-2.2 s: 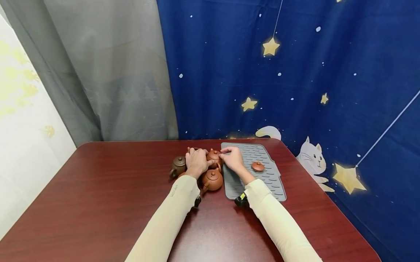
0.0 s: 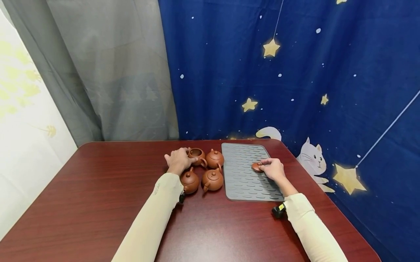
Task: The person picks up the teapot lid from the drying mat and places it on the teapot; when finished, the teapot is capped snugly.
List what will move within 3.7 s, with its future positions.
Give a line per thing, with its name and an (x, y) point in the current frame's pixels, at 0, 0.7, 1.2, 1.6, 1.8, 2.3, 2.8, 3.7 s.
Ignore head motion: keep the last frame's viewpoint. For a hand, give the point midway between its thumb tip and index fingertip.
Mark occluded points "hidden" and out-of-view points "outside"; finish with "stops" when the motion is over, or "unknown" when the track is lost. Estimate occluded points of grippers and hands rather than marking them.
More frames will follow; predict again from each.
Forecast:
reddish-brown clay teapot lid: (257, 167) (256, 167) (248, 164) (240, 159) (235, 157) (221, 153) (208, 149) (195, 151)
right hand: (256, 165) (255, 164) (245, 160) (237, 155) (233, 154) (220, 150) (207, 147) (193, 148)

